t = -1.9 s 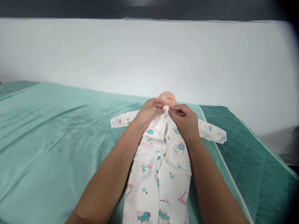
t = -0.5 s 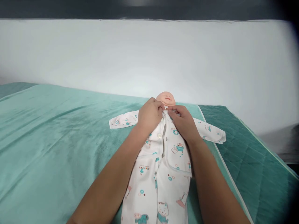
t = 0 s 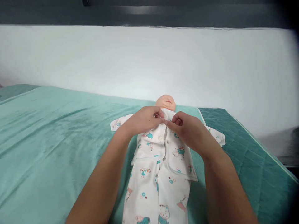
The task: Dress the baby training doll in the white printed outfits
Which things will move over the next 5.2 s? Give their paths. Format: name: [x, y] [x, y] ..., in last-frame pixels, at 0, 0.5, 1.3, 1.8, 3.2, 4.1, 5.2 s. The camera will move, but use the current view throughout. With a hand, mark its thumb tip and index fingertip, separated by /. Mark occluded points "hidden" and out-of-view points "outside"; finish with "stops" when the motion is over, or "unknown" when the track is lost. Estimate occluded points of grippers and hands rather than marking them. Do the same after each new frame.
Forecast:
left hand: [163, 119]/[164, 121] [171, 122]/[168, 124] [169, 122]/[166, 122] [171, 123]/[167, 121] [163, 148]/[162, 148] [167, 144]/[165, 143] [168, 147]/[166, 138]
right hand: [167, 121]/[176, 127] [173, 122]/[175, 129] [171, 121]/[170, 123] [170, 122]/[169, 122] [162, 153]/[172, 153] [171, 145]/[171, 142] [169, 147]/[168, 141]

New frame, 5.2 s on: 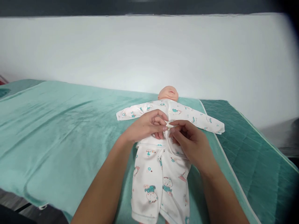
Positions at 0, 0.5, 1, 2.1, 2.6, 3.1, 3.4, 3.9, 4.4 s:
left hand: [171, 128]/[169, 122] [167, 127]/[168, 129] [141, 108]/[144, 104] [114, 114]/[118, 107] [117, 119]/[120, 110] [112, 115]/[117, 109] [117, 113]/[117, 108] stops

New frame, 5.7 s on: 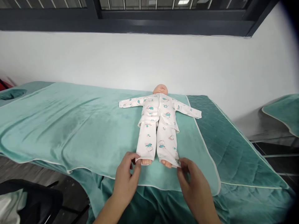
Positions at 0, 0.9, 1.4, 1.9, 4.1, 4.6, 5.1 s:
white printed baby overalls: [157, 141] [157, 141] [157, 141] [156, 133] stops
cream baby garment with pale green print: [11, 207] [11, 207] [11, 207] [11, 207] hidden hidden [97, 189]
left hand: [137, 161]/[139, 159] [150, 166]/[155, 162] [144, 168]/[149, 161] [146, 109]/[141, 108] unknown
right hand: [179, 168]/[179, 162] [175, 173]/[174, 170] [172, 162]/[170, 152] unknown

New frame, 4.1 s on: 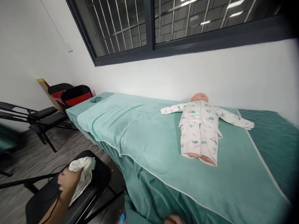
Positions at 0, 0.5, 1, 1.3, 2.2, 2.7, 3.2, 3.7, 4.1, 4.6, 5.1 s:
cream baby garment with pale green print: hidden hidden [139, 174] [169, 172] [287, 165] stops

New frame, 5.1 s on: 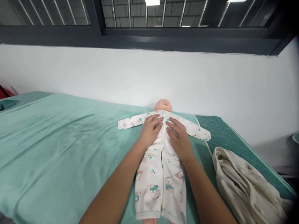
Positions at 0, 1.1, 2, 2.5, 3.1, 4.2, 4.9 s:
left hand: [162, 123]/[165, 119] [165, 122]/[168, 121] [163, 121]/[166, 119] [164, 122]/[167, 121] [164, 121]/[167, 123] [163, 129]/[164, 133] [163, 134]/[163, 136]
right hand: [169, 128]/[165, 123] [169, 129]/[168, 124] [168, 130]/[163, 122] [168, 130]/[166, 124] [168, 130]/[168, 124] [170, 131]/[169, 131] [167, 133]/[166, 133]

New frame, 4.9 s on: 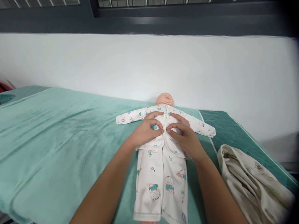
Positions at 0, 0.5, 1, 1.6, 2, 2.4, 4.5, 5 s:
left hand: [163, 130]/[163, 132] [161, 131]/[163, 133] [164, 129]/[166, 131] [165, 129]/[166, 128] [142, 112]/[140, 112] [146, 116]/[144, 111] [140, 115]/[143, 110] [142, 115]/[143, 109]
right hand: [168, 130]/[167, 130] [168, 130]/[167, 132] [167, 131]/[167, 132] [169, 128]/[170, 128] [190, 119]/[191, 119] [185, 122]/[186, 118] unknown

